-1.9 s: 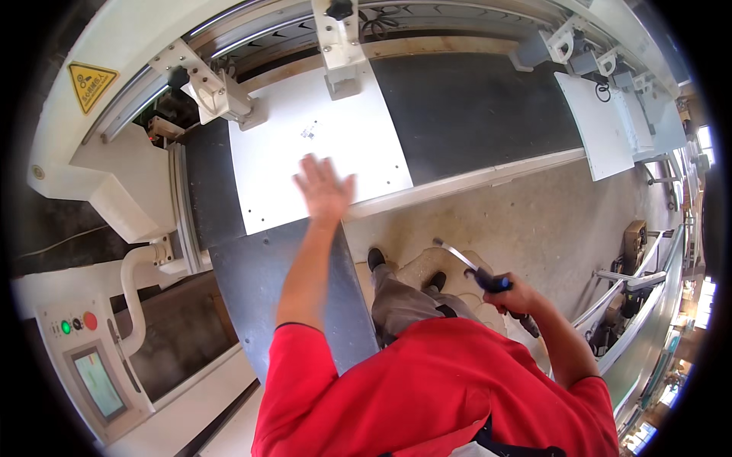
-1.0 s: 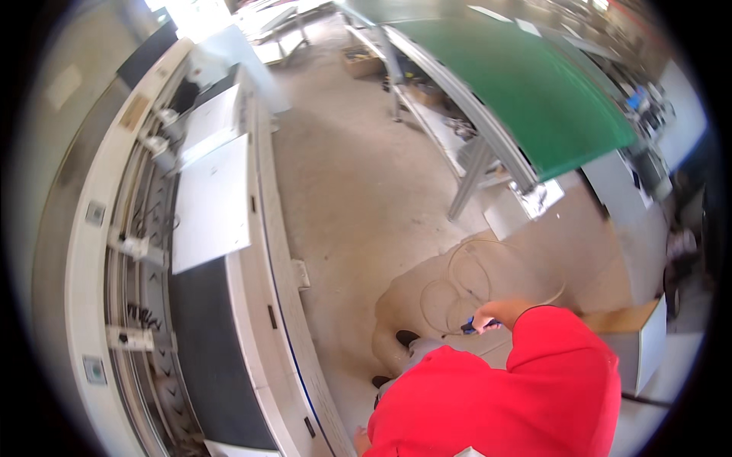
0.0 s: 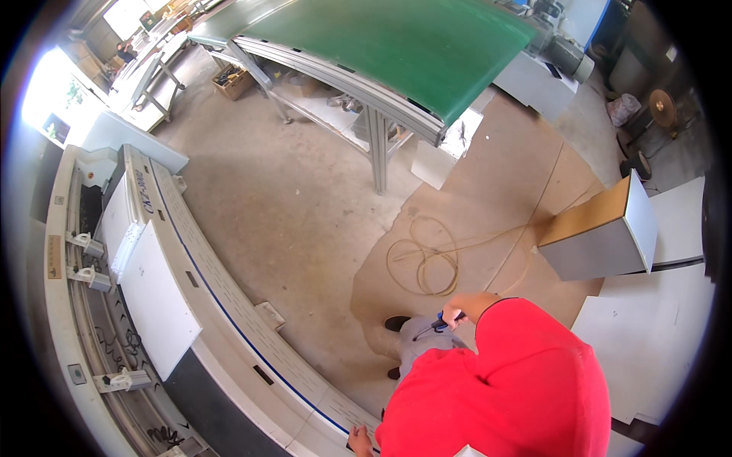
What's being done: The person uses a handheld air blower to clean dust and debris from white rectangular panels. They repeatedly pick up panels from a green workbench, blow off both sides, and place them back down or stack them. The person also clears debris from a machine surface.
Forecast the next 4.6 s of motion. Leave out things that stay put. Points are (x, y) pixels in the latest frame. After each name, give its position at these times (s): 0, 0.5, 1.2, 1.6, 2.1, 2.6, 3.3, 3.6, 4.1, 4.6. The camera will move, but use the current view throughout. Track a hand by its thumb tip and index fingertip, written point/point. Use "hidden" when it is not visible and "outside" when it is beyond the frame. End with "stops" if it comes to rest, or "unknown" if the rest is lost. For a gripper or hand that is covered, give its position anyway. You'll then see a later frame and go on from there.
blue and black air blow gun: (444, 321) (335, 362) (344, 453) (334, 450) (335, 452) (343, 455) (347, 442) (342, 444) (345, 446) outside
left hand: (372, 432)/(366, 426) (371, 420)/(367, 419) outside outside outside outside outside outside outside outside
right hand: (455, 327)/(456, 324) (351, 373)/(351, 371) outside/(354, 452) (348, 453)/(348, 448) (348, 454)/(347, 451) (355, 456)/(354, 453) (358, 444)/(356, 440) (354, 446)/(351, 440) (357, 449)/(347, 445) outside

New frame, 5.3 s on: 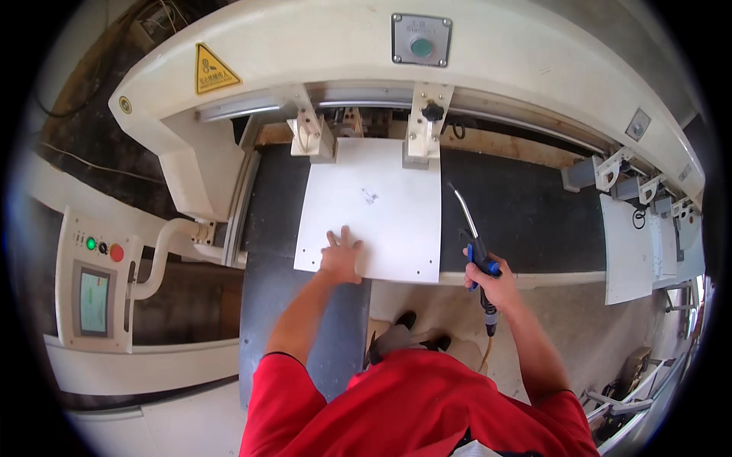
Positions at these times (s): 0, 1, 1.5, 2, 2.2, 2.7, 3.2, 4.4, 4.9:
blue and black air blow gun: (482, 258) (498, 226) (570, 357) (505, 374) (494, 398) (500, 428) (499, 423) (504, 385) (490, 359)
left hand: (355, 281)/(359, 242) (354, 280)/(356, 242) (327, 231)/(301, 223) (452, 264)/(442, 235) (450, 276)/(447, 248) (490, 297)/(481, 304) (467, 323)/(462, 321) (398, 293)/(391, 271) (423, 279)/(420, 256)
right hand: (466, 269)/(465, 263) (479, 232)/(471, 230) (564, 351)/(563, 358) (495, 383)/(498, 378) (485, 408)/(485, 409) (489, 436)/(489, 438) (488, 430)/(487, 430) (495, 394)/(494, 389) (480, 368)/(480, 362)

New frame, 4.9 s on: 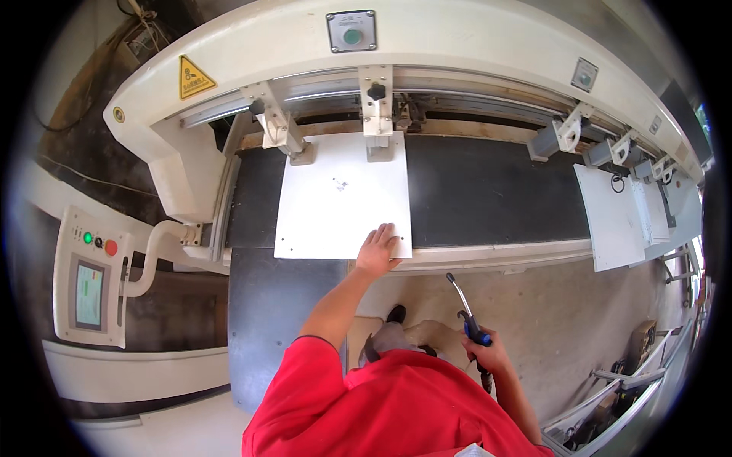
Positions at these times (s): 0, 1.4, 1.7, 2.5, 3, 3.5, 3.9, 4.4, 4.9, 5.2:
large white square panel with drilled corner holes: (343, 195) (343, 195) (345, 196) (330, 223) (333, 218) (338, 193) (339, 194) (353, 194) stops
blue and black air blow gun: (475, 331) (459, 296) (452, 278) (425, 222) (436, 255) (425, 167) (401, 118) (509, 301) (488, 360) (515, 405)
left hand: (399, 260)/(394, 238) (285, 258)/(275, 241) (292, 253)/(276, 238) (331, 316)/(318, 301) (327, 287)/(337, 246) (337, 256)/(346, 218) (339, 257)/(347, 219) (351, 249)/(342, 214) (417, 257)/(403, 228) (440, 325)/(427, 302)
right hand: (464, 341)/(465, 335) (450, 309)/(448, 303) (443, 288)/(442, 283) (419, 231)/(424, 223) (428, 265)/(429, 265) (403, 179)/(400, 175) (379, 129)/(377, 140) (498, 302)/(497, 312) (478, 368)/(478, 368) (506, 411)/(504, 412)

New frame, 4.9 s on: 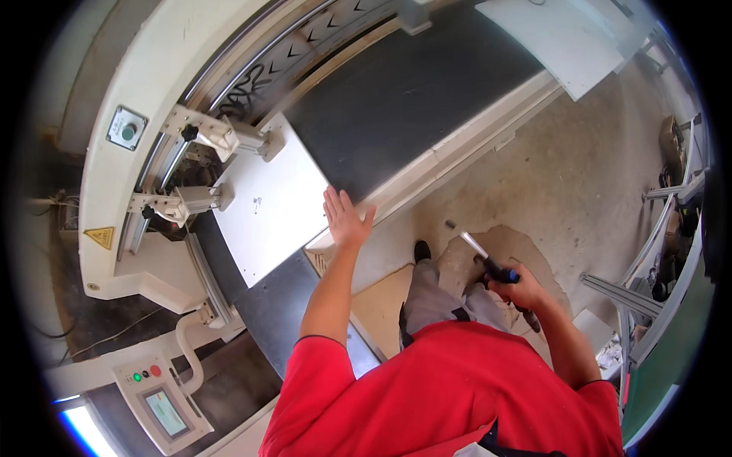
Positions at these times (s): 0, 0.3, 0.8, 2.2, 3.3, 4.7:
blue and black air blow gun: (499, 273) (566, 300) (569, 320) (514, 243) (475, 215) (447, 175)
left hand: (371, 207)/(339, 190) (447, 249)/(423, 233) (481, 231)/(474, 217) (391, 263)/(385, 266) (327, 215)/(336, 219) (321, 221)/(329, 228)
right hand: (490, 288)/(494, 285) (557, 311)/(556, 313) (561, 329)/(558, 335) (507, 255)/(509, 254) (472, 233)/(467, 228) (441, 190)/(440, 189)

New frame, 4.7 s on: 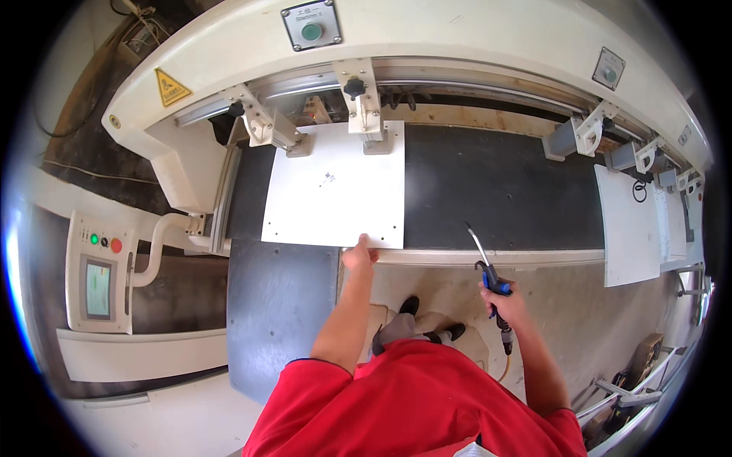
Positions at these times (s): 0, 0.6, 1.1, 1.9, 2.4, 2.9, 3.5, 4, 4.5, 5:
large white square panel with drilled corner holes: (335, 185) (342, 185) (349, 198) (591, 326) (656, 364) (686, 302) (696, 261) (682, 235) (656, 375) (656, 375)
blue and black air blow gun: (494, 282) (499, 193) (509, 185) hidden hidden hidden hidden hidden hidden hidden
left hand: (363, 235)/(365, 245) (302, 228)/(280, 221) (293, 247)/(265, 239) (568, 310)/(561, 301) (630, 321)/(627, 314) (655, 274)/(652, 270) (663, 265)/(658, 265) (661, 249)/(652, 252) (669, 252)/(665, 236) (638, 385)/(638, 388)
right hand: (483, 290)/(482, 288) (496, 196)/(504, 201) (396, 240)/(419, 217) (585, 341)/(575, 344) (624, 390)/(616, 392) (663, 326)/(656, 332) (678, 264)/(678, 265) (675, 258)/(674, 268) (662, 298)/(655, 306) (583, 388)/(574, 392)

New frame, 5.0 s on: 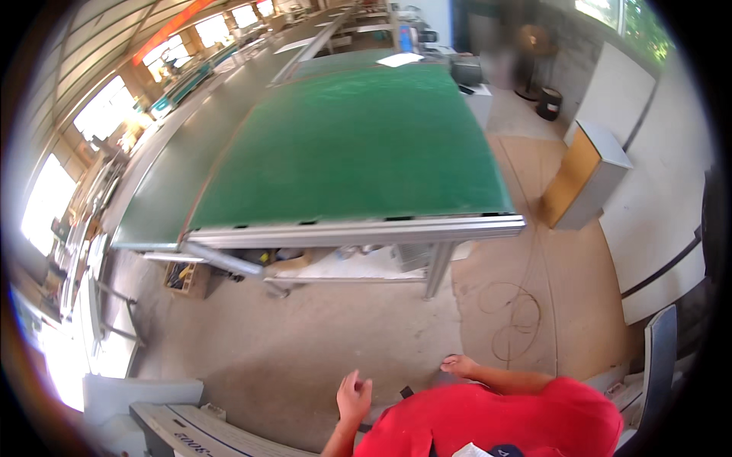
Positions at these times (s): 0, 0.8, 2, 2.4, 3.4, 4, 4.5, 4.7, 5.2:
small white rectangular panel: (400, 59) (400, 59) (376, 67) (412, 58) (552, 85) (544, 89) (609, 150) (646, 213) hidden
left hand: (370, 381)/(359, 372) (464, 142)/(453, 134) (378, 84)/(365, 89) (415, 91)/(410, 96) (549, 106)/(547, 111) (544, 115)/(541, 119) (596, 172)/(595, 179) (634, 225)/(635, 229) (629, 273)/(627, 281)
right hand: (440, 368)/(441, 357) (577, 221)/(578, 223) (373, 83)/(370, 82) (423, 80)/(416, 78) (497, 98)/(498, 99) (528, 110)/(528, 119) (568, 163)/(566, 174) (554, 170)/(550, 177) (542, 155)/(534, 158)

